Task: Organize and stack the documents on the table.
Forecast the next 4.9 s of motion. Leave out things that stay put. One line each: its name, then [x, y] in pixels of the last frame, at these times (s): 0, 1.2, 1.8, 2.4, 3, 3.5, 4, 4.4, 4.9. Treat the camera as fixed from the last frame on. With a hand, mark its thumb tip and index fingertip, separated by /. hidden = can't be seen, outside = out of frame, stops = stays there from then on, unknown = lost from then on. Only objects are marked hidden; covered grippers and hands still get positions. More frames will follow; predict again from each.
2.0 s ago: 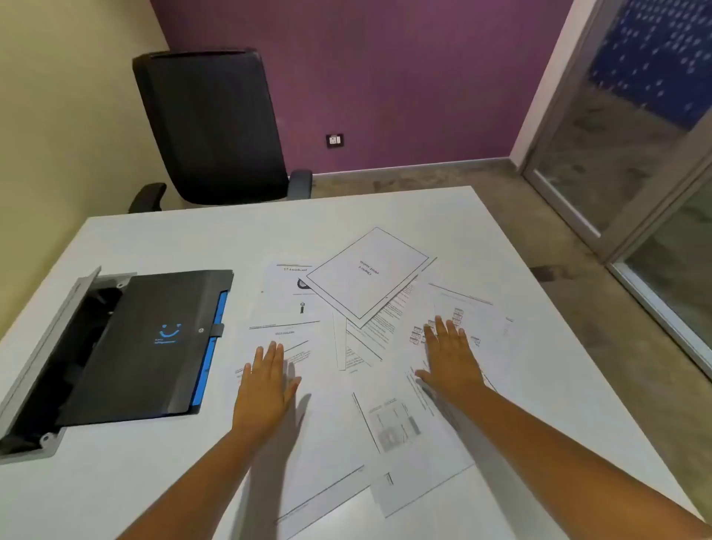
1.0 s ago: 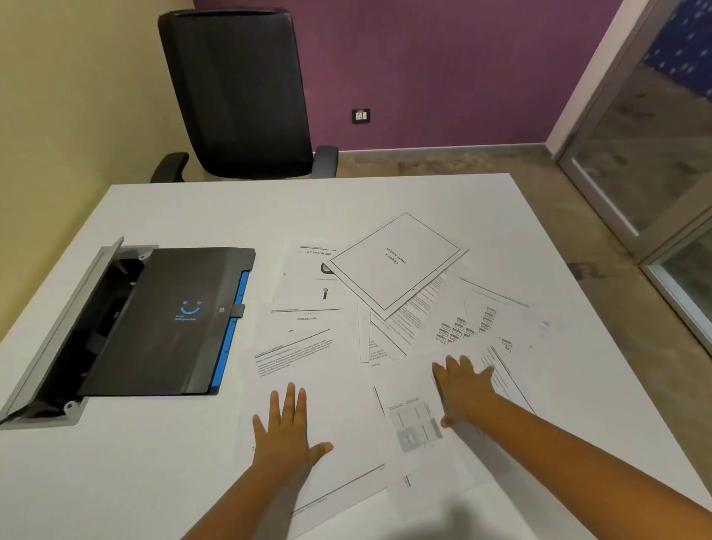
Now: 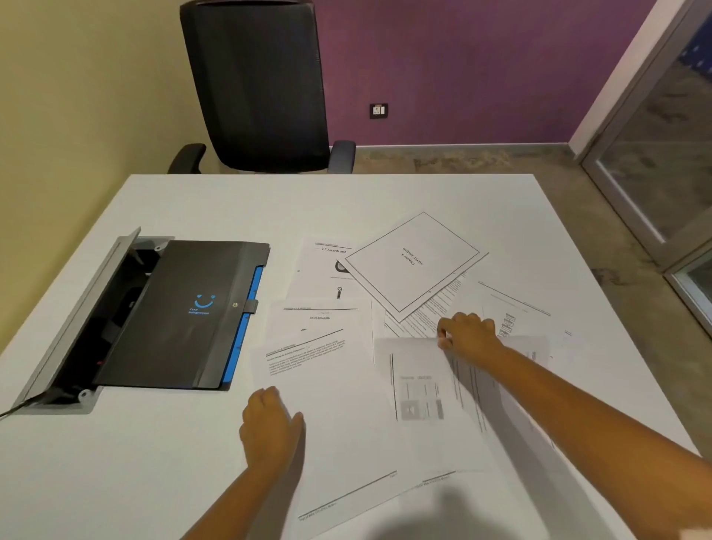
sheet with ID card picture: [462, 403] [390, 362] [360, 411] [389, 331] [389, 361] [330, 384] [322, 409] [284, 384] [284, 384]
sheet with one short paragraph: [328, 418] [314, 435] [283, 350] hidden hidden hidden hidden hidden hidden
sheet with block chart: [510, 321] [510, 321] [510, 321] [510, 321] [510, 321] [510, 321] [500, 363] [499, 364] [391, 391]
left hand: [302, 409]/[273, 389] [271, 405]/[234, 386] [300, 388]/[290, 378] [326, 316]/[326, 299] [332, 369]/[330, 364] [277, 404]/[269, 404] [262, 421]/[249, 421] [274, 402]/[247, 391] [331, 378]/[347, 390]
right hand: [442, 337]/[442, 337] [428, 306]/[423, 305] [414, 363]/[407, 355] [417, 314]/[430, 301] [419, 358]/[422, 345] [391, 382]/[393, 370] [442, 404]/[472, 366] [460, 413]/[454, 382] [387, 479]/[364, 447]

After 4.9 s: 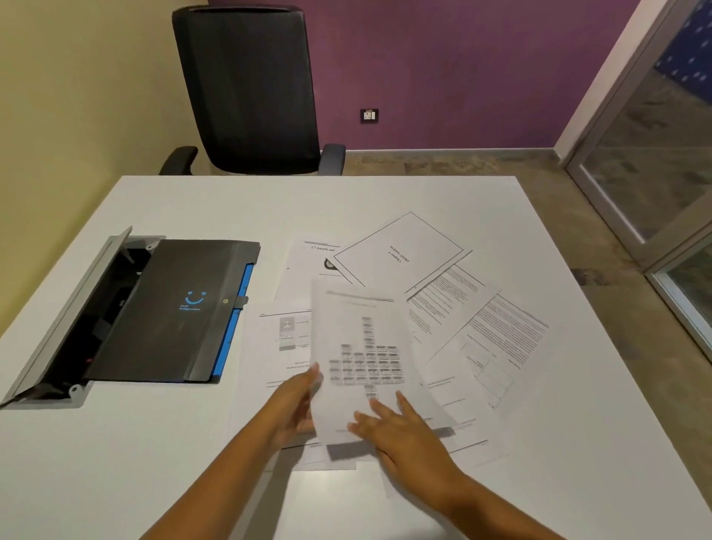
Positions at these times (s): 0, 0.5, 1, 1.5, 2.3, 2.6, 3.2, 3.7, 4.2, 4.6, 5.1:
sheet with block chart: [367, 362] [331, 395] [330, 375] [334, 367] [342, 377] [314, 395] [302, 299] hidden hidden hidden hidden
sheet of dense text: [443, 301] [443, 301] [434, 306] [432, 297] [485, 309] [386, 354] [388, 335] [421, 341] [313, 388] [295, 390] [303, 384]
left hand: [319, 367]/[335, 379] [278, 415]/[280, 411] [281, 407]/[282, 402] [283, 406]/[285, 401] [293, 405]/[295, 397] [301, 383]/[311, 399] [338, 360]/[341, 344] [365, 365]/[363, 348] [289, 401]/[274, 400] [256, 405]/[238, 399] [266, 407]/[244, 396]
right hand: [373, 463]/[351, 433] [426, 368]/[418, 372] [432, 354]/[419, 361] [420, 327]/[417, 341] [525, 375]/[536, 353] [450, 403]/[444, 380] [427, 355]/[434, 338] [436, 379]/[444, 361] [363, 396]/[359, 377] [339, 403]/[352, 386] [352, 380]/[349, 372]

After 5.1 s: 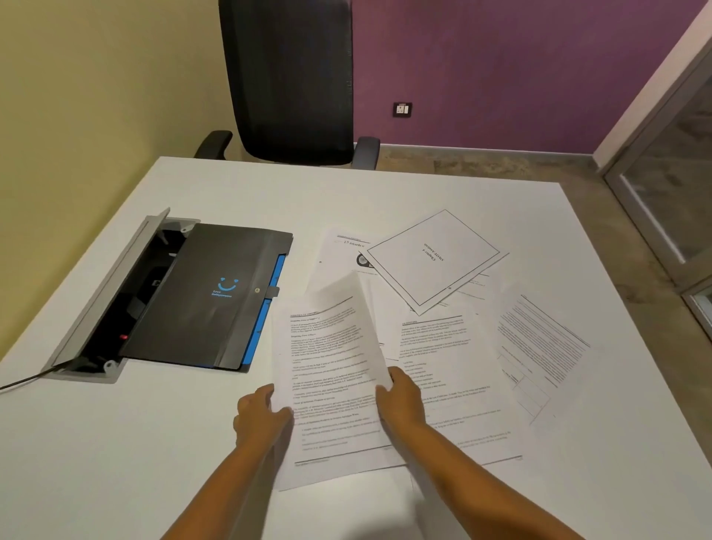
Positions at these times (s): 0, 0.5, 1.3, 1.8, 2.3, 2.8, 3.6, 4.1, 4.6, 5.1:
sheet of dense text: [336, 384] [371, 327] [367, 347] [375, 327] [330, 333] [277, 389] [262, 374] stops
sheet with bullet list and icons: [456, 384] [456, 384] [456, 384] [456, 384] [456, 384] [456, 384] [462, 387] [464, 343] [343, 381] [336, 381]
left hand: [294, 402]/[272, 388] [340, 345]/[326, 326] [340, 362]/[325, 334] [343, 343]/[335, 326] [292, 357]/[290, 351] [235, 402]/[224, 397] [311, 388]/[313, 379] [353, 352]/[363, 361] [301, 383]/[301, 379] [288, 388]/[292, 382]
right hand: [383, 384]/[379, 374] [427, 353]/[426, 337] [402, 369]/[408, 352] [402, 361]/[410, 345] [372, 378]/[368, 364] [456, 407]/[466, 389] [509, 381]/[514, 383] [511, 364]/[513, 359] [410, 349]/[403, 366] [405, 359]/[409, 364]

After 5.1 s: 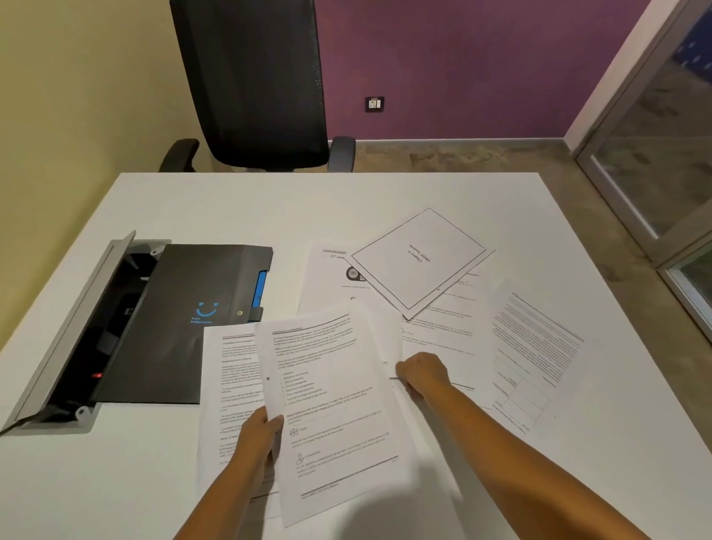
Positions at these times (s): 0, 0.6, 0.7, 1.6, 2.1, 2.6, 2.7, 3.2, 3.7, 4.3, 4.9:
sheet with bullet list and icons: [332, 406] [415, 421] [427, 421] [427, 368] [432, 375] [325, 392] [292, 414] [241, 422] [267, 416] [286, 417] [221, 370]
text sheet with handwritten note: outside outside outside outside outside outside outside outside [349, 391] [388, 347] [301, 380]
left hand: [282, 418]/[285, 410] [344, 406]/[339, 403] [356, 404]/[356, 394] [355, 351]/[346, 333] [367, 362]/[363, 342] [289, 391]/[282, 380] [261, 406]/[249, 397] [227, 432]/[203, 433] [232, 427]/[214, 423] [251, 418]/[236, 405] [299, 381]/[314, 370]
right hand: [401, 373]/[406, 379] [464, 425]/[468, 432] [456, 433]/[456, 426] [441, 383]/[439, 355] [446, 374]/[447, 361] [395, 401]/[387, 379] [367, 415]/[362, 393] [308, 430]/[315, 410] [396, 395]/[429, 387] [463, 347]/[457, 348] [407, 356]/[402, 355]

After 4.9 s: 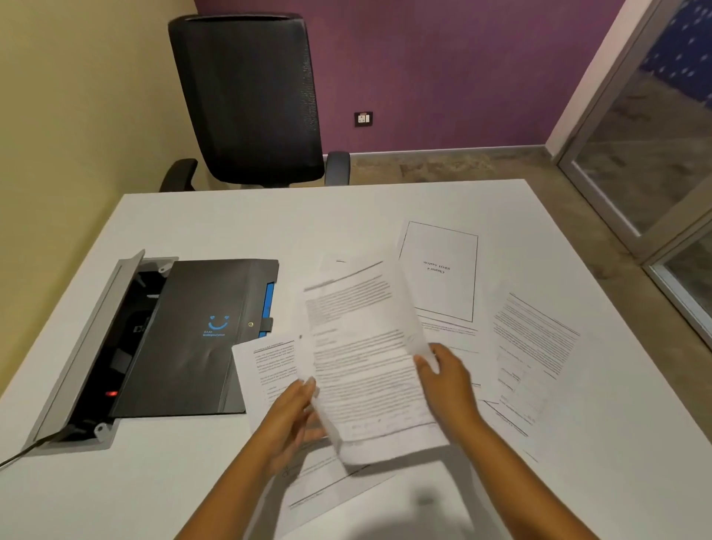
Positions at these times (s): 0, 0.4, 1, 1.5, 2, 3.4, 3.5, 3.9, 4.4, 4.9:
text sheet with handwritten note: [365, 359] [319, 397] [327, 394] [331, 397] [341, 394] hidden hidden hidden hidden hidden
sheet with sparse text lines: [356, 285] [356, 285] [362, 298] [395, 337] [422, 357] [352, 388] [349, 387] [380, 359] [373, 346] [322, 424]
left hand: [318, 384]/[330, 374] [287, 414]/[288, 406] [296, 420]/[296, 420] [297, 419]/[299, 415] [305, 417]/[305, 408] [317, 401]/[312, 393] [322, 410]/[310, 394] [340, 386]/[338, 367] [332, 376]/[326, 358] [276, 435]/[277, 445]
right hand: [418, 355]/[413, 355] [417, 396]/[420, 369] [387, 372]/[393, 385] [445, 386]/[461, 394] [482, 384]/[479, 386] [418, 427]/[418, 406] [414, 430]/[411, 410] [414, 382]/[419, 358] [412, 387]/[417, 369] [369, 418]/[373, 398]

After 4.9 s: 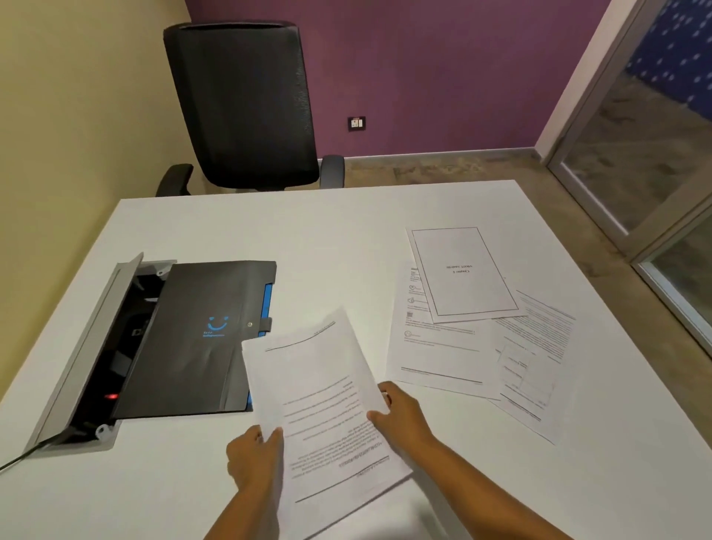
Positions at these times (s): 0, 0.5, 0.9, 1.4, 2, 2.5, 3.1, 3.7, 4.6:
sheet with sparse text lines: [323, 418] [330, 418] [347, 343] [359, 347] [321, 389] [333, 376] [334, 371] [335, 363] [335, 363]
sheet with column of icons: [445, 347] [445, 347] [445, 347] [445, 347] [445, 347] [454, 328] [444, 305] [443, 309] [450, 298]
left hand: [278, 431]/[279, 440] [291, 416]/[286, 410] [303, 363]/[299, 343] [322, 371]/[311, 352] [289, 396]/[280, 393] [301, 378]/[295, 381] [277, 388]/[260, 372] [349, 386]/[342, 373] [411, 419]/[410, 386]
right hand: [368, 412]/[371, 392] [385, 405]/[405, 381] [388, 341]/[390, 328] [392, 374]/[391, 367] [401, 388]/[415, 360] [437, 397]/[447, 375] [413, 336]/[426, 321] [414, 349]/[431, 307] [414, 355]/[422, 326]

